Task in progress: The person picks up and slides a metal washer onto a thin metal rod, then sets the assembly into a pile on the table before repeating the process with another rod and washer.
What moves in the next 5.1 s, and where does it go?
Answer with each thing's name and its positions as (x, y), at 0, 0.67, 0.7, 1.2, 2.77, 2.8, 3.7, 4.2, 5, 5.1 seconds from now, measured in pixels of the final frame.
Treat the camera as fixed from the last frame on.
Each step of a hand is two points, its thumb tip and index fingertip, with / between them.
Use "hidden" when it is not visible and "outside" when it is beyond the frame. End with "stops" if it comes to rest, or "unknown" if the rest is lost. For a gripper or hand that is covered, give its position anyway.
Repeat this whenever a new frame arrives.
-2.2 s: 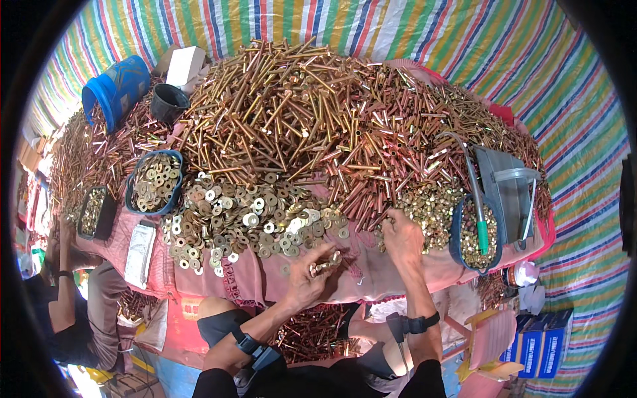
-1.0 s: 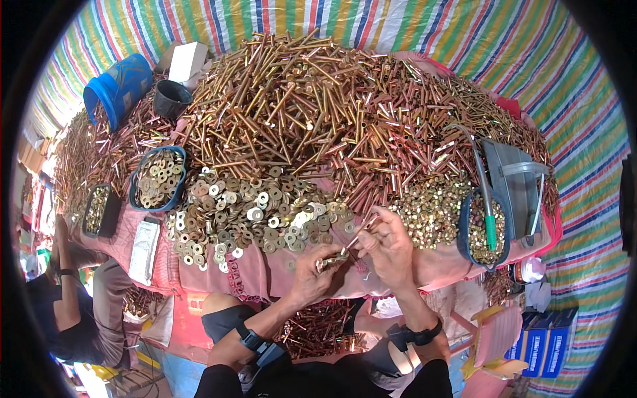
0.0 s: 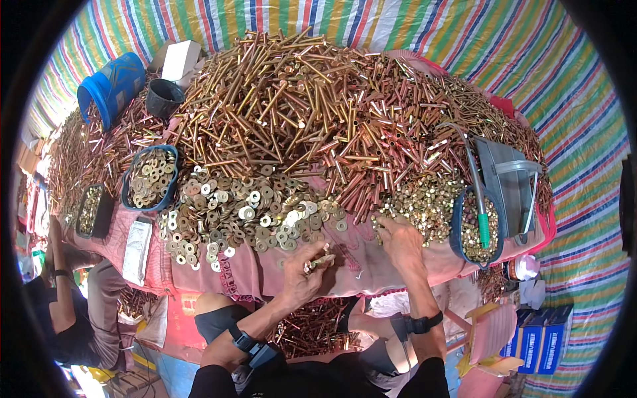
bunch of thin metal rods: (318, 263) (321, 263) (321, 263) (322, 262) (318, 261) (317, 260) (295, 260) (314, 249) (314, 257) (314, 258)
small brass nut: hidden (355, 237) (354, 237) (336, 252) (340, 256) (340, 256) hidden hidden hidden hidden
flat metal washer: hidden hidden hidden hidden (341, 227) (341, 227) (342, 225) (342, 228) (320, 247) (321, 248)
left hand: (326, 261)/(326, 244) (324, 260)/(330, 245) (324, 260)/(330, 245) (332, 262)/(333, 251) (333, 263)/(330, 260) (333, 262)/(330, 260) (314, 254)/(318, 244) (328, 250)/(330, 236) (321, 256)/(321, 222) (323, 255)/(325, 225)
right hand: (384, 232)/(380, 220) (359, 238)/(351, 225) (357, 240)/(349, 227) (340, 253)/(336, 243) (331, 270)/(336, 253) (332, 269)/(336, 253) (347, 230)/(351, 221) (348, 226)/(345, 230) (372, 221)/(367, 210) (369, 223)/(362, 212)

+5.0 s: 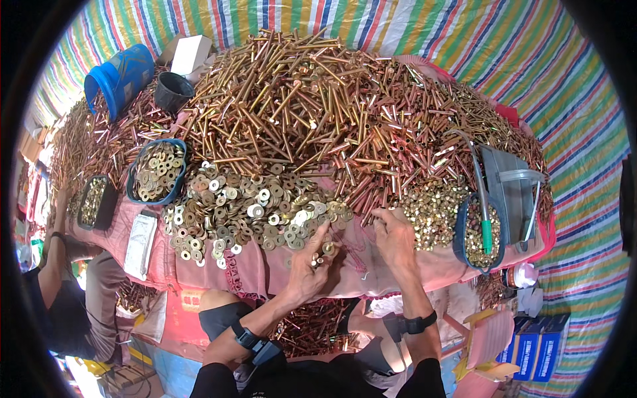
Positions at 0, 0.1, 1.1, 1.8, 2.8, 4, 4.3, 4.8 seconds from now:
copper-colored metal sleeve: (368, 219) (367, 220) (370, 227) (338, 239) hidden hidden hidden hidden
left hand: (327, 257)/(329, 223) (329, 255)/(333, 226) (337, 253)/(338, 226) (334, 261)/(339, 228) (326, 253)/(327, 237) (324, 258)/(331, 240) unknown
right hand: (379, 223)/(374, 212) (375, 226)/(369, 214) (363, 225)/(374, 206) (337, 247)/(347, 219) (381, 234)/(387, 231) (340, 247)/(336, 236) (335, 248)/(334, 238) (332, 250)/(336, 238)

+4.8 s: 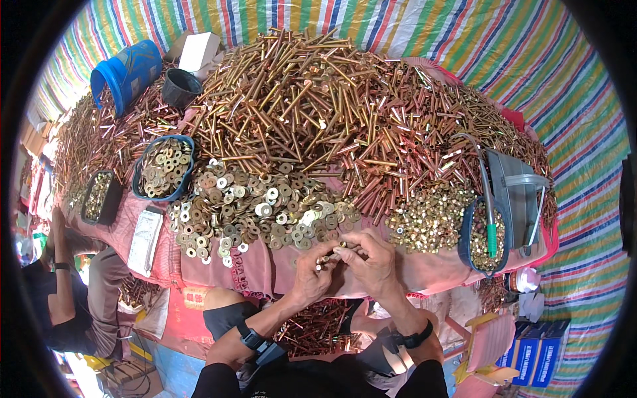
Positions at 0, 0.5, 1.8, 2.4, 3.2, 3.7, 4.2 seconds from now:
bunch of thin metal rods: (325, 261) (323, 263) (321, 268) (309, 252) (328, 256) (330, 260) (330, 262)
flat metal washer: hidden hidden hidden hidden (348, 229) (339, 249) (339, 253)
left hand: (328, 260)/(337, 243) (331, 262)/(336, 247) (332, 263)/(337, 252) (326, 247)/(324, 238) (340, 255)/(344, 243) (334, 262)/(342, 236) (329, 268)/(343, 250)
right hand: (340, 250)/(344, 239) (337, 253)/(341, 242) (331, 262)/(339, 250) (346, 247)/(347, 245) (354, 228)/(352, 231) (345, 247)/(345, 251) (344, 249)/(347, 257)

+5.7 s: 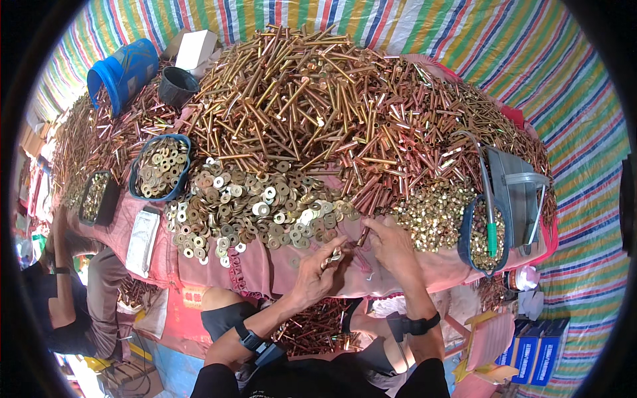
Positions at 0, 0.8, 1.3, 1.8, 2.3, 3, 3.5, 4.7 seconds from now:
bunch of thin metal rods: (330, 259) (331, 259) (319, 261) (319, 260) (326, 262) (326, 261) (325, 263) (317, 263)
copper-colored metal sleeve: (363, 236) (349, 237) hidden hidden hidden hidden hidden hidden
right hand: (374, 234)/(371, 224) (346, 246)/(358, 210) (382, 235)/(385, 227) (381, 224)/(389, 223) (343, 251)/(338, 239) (342, 253)/(340, 246) (335, 258)/(338, 241) (349, 247)/(352, 244)

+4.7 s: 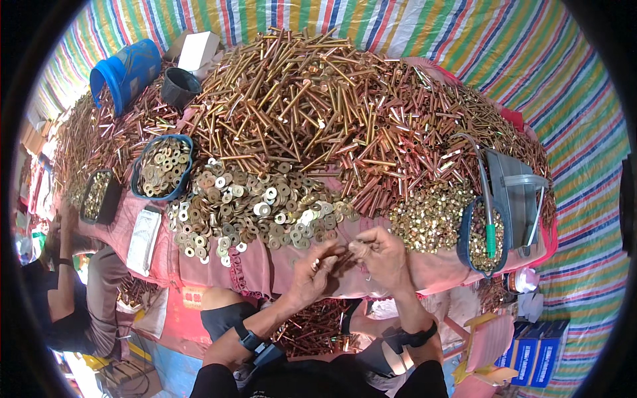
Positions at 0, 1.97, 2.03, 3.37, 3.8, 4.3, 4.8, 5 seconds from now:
copper-colored metal sleeve: hidden hidden hidden (344, 230) (336, 246) (321, 254) stops
left hand: (334, 259)/(338, 241) (331, 266)/(339, 242) (331, 265)/(340, 245) (327, 269)/(336, 241) (329, 270)/(327, 239) (323, 262)/(328, 252) stops
right hand: (349, 247)/(351, 244) (359, 232)/(353, 233) (354, 240)/(346, 240) (340, 246)/(340, 248) (336, 257)/(342, 254) (378, 236)/(381, 230) (391, 238)/(394, 233) (393, 238)/(396, 234)

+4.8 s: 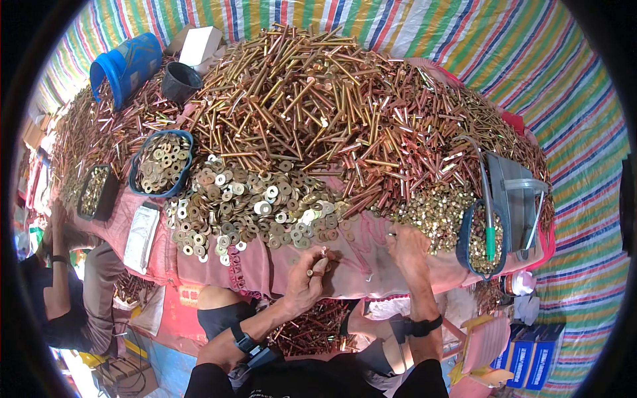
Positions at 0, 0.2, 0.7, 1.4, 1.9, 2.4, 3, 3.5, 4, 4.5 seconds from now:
bunch of thin metal rods: (315, 267) (315, 266) (318, 268) (319, 272) (318, 273) (316, 270) (320, 279) (298, 255) (322, 257) (323, 265)
small brass nut: (391, 235) (392, 235) (363, 241) (330, 254) (333, 257) (329, 254) hidden hidden hidden hidden
flat metal washer: hidden hidden hidden hidden hidden hidden hidden hidden (352, 233) (324, 261)
left hand: (325, 260)/(330, 252) (324, 261)/(329, 251) (325, 261)/(331, 251) (320, 268)/(331, 253) (319, 269)/(329, 255) (319, 267)/(329, 255) (319, 277)/(334, 261) (312, 244)/(320, 237) (328, 258)/(334, 238) (331, 261)/(335, 253)
right hand: (391, 239)/(394, 234) (393, 238)/(396, 235) (363, 243)/(360, 234) (334, 260)/(335, 252) (329, 265)/(333, 249) (324, 269)/(331, 256) (335, 270)/(341, 257) (343, 262)/(343, 256) (349, 235)/(355, 232) (329, 255)/(331, 263)

